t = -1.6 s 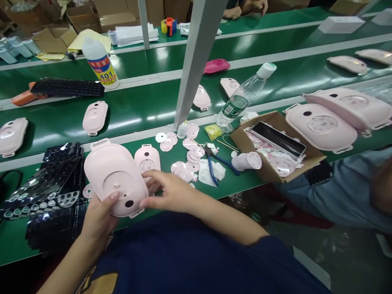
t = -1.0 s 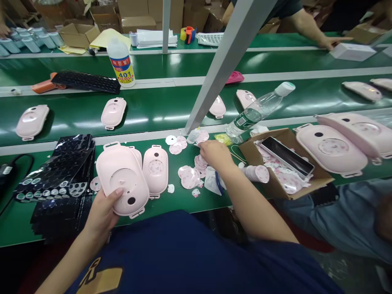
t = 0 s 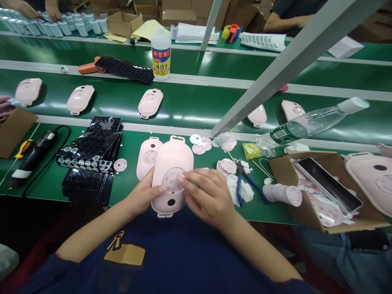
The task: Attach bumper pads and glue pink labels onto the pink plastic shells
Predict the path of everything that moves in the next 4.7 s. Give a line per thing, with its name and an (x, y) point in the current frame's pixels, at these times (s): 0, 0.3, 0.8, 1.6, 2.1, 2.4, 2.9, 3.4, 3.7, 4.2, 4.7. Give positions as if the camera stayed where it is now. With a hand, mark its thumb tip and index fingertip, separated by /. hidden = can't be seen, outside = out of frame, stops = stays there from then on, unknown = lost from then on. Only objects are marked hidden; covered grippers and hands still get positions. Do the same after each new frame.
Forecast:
pink plastic shell: (172, 176) (172, 175) (172, 173) (127, 158) (86, 170) (91, 159) (113, 157) (108, 153) (147, 161) (180, 166) (184, 171)
pink plastic shell: (150, 102) (150, 102) (150, 102) (150, 102) (154, 105) (126, 136) (132, 135) (127, 148) stops
round pink patterned label: (174, 180) (174, 178) (172, 180) (127, 157) (85, 172) (90, 164) (112, 160) (108, 154) (147, 164) (180, 173) (185, 180)
left hand: (167, 185)/(171, 165) (170, 184)/(170, 165) (168, 180)/(168, 166) (124, 159)/(122, 147) (80, 175)/(79, 160) (88, 167)/(84, 148) (111, 163)/(109, 147) (108, 159)/(105, 145) (144, 165)/(140, 153) (179, 173)/(172, 161) (186, 183)/(176, 167)
right hand: (189, 188)/(176, 181) (183, 189)/(176, 179) (182, 184)/(182, 168) (176, 131)/(177, 122) (148, 105)/(151, 106) (120, 137)/(126, 135) (129, 155)/(132, 153) (200, 152)/(199, 149) (206, 174)/(202, 171) (197, 180)/(201, 150) (191, 181)/(195, 152)

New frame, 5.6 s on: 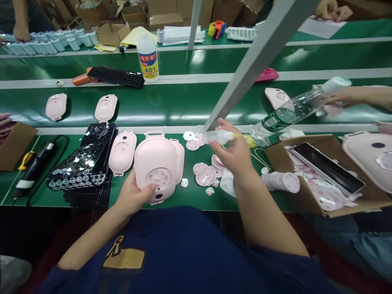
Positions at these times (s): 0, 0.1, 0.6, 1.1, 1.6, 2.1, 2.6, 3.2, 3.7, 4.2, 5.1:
pink plastic shell: (156, 169) (161, 168) (163, 170) (162, 172) (165, 172) (165, 172) (164, 171) (166, 170) (156, 164) (127, 161) (151, 153)
round pink patterned label: (158, 178) (164, 179) (168, 186) (165, 189) (167, 190) (167, 190) (167, 190) (169, 189) (161, 182) (132, 173) (154, 164)
small clear glue bottle: (218, 137) (224, 165) (200, 198) (198, 200) (200, 200) (200, 200) (199, 201) (198, 201) (214, 189) (208, 136) (207, 153)
left hand: (158, 183)/(151, 166) (161, 185)/(155, 168) (158, 194)/(159, 175) (156, 196)/(159, 177) (157, 197)/(160, 175) (156, 197)/(160, 175) (156, 196)/(160, 182) (158, 195)/(160, 185) (153, 187)/(148, 175) (135, 176)/(126, 165) (165, 168)/(148, 150)
right hand: (208, 143)/(212, 132) (208, 172)/(210, 155) (193, 206)/(193, 187) (191, 205)/(190, 189) (193, 206)/(192, 189) (193, 205)/(192, 190) (194, 206)/(191, 191) (192, 207)/(191, 191) (205, 195)/(205, 177) (203, 140)/(205, 138) (221, 163)/(209, 158)

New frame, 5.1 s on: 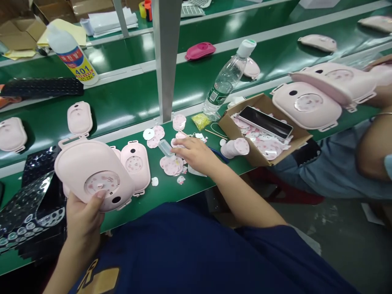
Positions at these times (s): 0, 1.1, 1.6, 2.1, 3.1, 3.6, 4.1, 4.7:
pink plastic shell: (94, 173) hidden hidden (93, 186) (92, 192) (91, 193) (93, 190) (93, 189)
round pink patterned label: (102, 184) hidden hidden (99, 190) (97, 196) (96, 196) (99, 194) (98, 194)
small clear glue bottle: (166, 148) (167, 125) stops
small white cartoon decal: hidden hidden hidden hidden (247, 115) (255, 105) (250, 109) (247, 114)
right hand: (181, 153)/(169, 151) (200, 130)/(194, 120) (256, 135)/(247, 133) (242, 133)/(235, 131) (240, 122)/(243, 114) (249, 108)/(252, 103) (246, 106)/(248, 109) (239, 122)/(243, 113)

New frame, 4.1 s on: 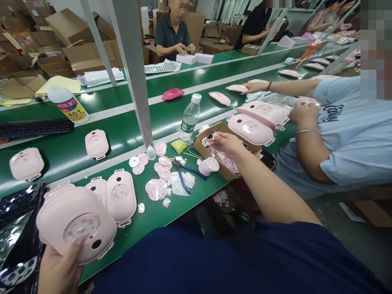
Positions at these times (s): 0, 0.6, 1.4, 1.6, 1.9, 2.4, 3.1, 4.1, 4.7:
pink plastic shell: (77, 223) (77, 222) (86, 224) (92, 228) (102, 232) (118, 234) (113, 233) (106, 233) (111, 230)
round pink patterned label: (82, 227) (82, 227) (90, 228) (95, 233) (107, 240) (120, 237) (115, 235) (110, 239) (114, 237)
small white cartoon decal: (214, 136) (213, 139) (169, 191) (156, 202) (143, 212) (110, 251) (106, 243) (108, 240) (113, 239)
left hand: (92, 228)/(76, 215) (91, 229)/(75, 215) (91, 230)/(82, 217) (92, 235)/(87, 222) (102, 246)/(97, 228) (117, 247)/(116, 222) (110, 247)/(112, 219) (102, 256)/(100, 229) (105, 258)/(106, 223)
right hand: (210, 134)/(212, 136) (209, 146)/(211, 139) (170, 201)/(167, 190) (156, 209)/(152, 196) (140, 217)/(138, 206) (125, 244)/(108, 258) (119, 251)/(107, 257) (112, 247)/(122, 193) (116, 242)/(123, 193)

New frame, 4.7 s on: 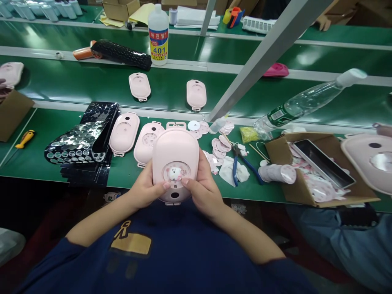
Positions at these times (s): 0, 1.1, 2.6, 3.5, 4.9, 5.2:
pink plastic shell: (175, 165) (174, 162) (145, 137) (160, 123) (157, 79) (157, 79)
pink plastic shell: (140, 86) (140, 86) (140, 86) (140, 86) (170, 88) (177, 87)
round pink patterned label: (176, 172) (174, 173) (144, 137) (161, 124) (159, 76) (159, 76)
small white cartoon decal: (175, 173) (173, 173) (142, 137) (160, 123) (159, 75) (159, 75)
left hand: (170, 182)/(168, 158) (173, 175)/(165, 156) (145, 137)/(138, 126) (158, 127)/(147, 114) (170, 84)/(162, 81) (178, 89)/(167, 74)
right hand: (182, 177)/(194, 141) (180, 178)/(195, 143) (186, 176)/(185, 156) (203, 173)/(198, 164) (213, 160)/(209, 152) (215, 164)/(211, 156)

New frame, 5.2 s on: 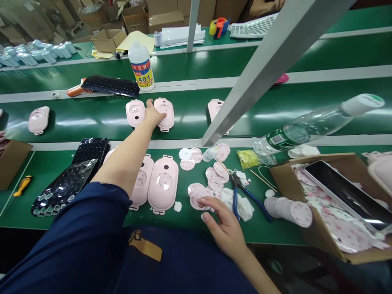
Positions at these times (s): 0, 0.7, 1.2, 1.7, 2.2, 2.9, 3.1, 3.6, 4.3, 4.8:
pink plastic shell: (164, 114) (148, 181) (155, 177) stops
black sheet of bumper pads: (62, 189) (62, 189) (62, 189) (36, 178) (150, 204) (171, 249) (157, 209) (156, 240) (137, 254) (153, 210)
left hand: (165, 116)/(152, 102) (138, 188)/(139, 169) (92, 181)/(89, 167) (19, 211)/outside (100, 240)/(101, 191) (154, 265)/(168, 187) (138, 221)/(130, 186) (131, 245)/(125, 205) (124, 259)/(129, 244) (151, 196)/(151, 190)
right hand: (204, 211)/(199, 202) (182, 224)/(175, 215) (184, 233)/(177, 223) (164, 237)/(155, 229) (160, 243)/(170, 219) (162, 241)/(165, 186) (202, 256)/(181, 177) (174, 228)/(171, 226) (144, 267)/(138, 275) (161, 165)/(161, 166)

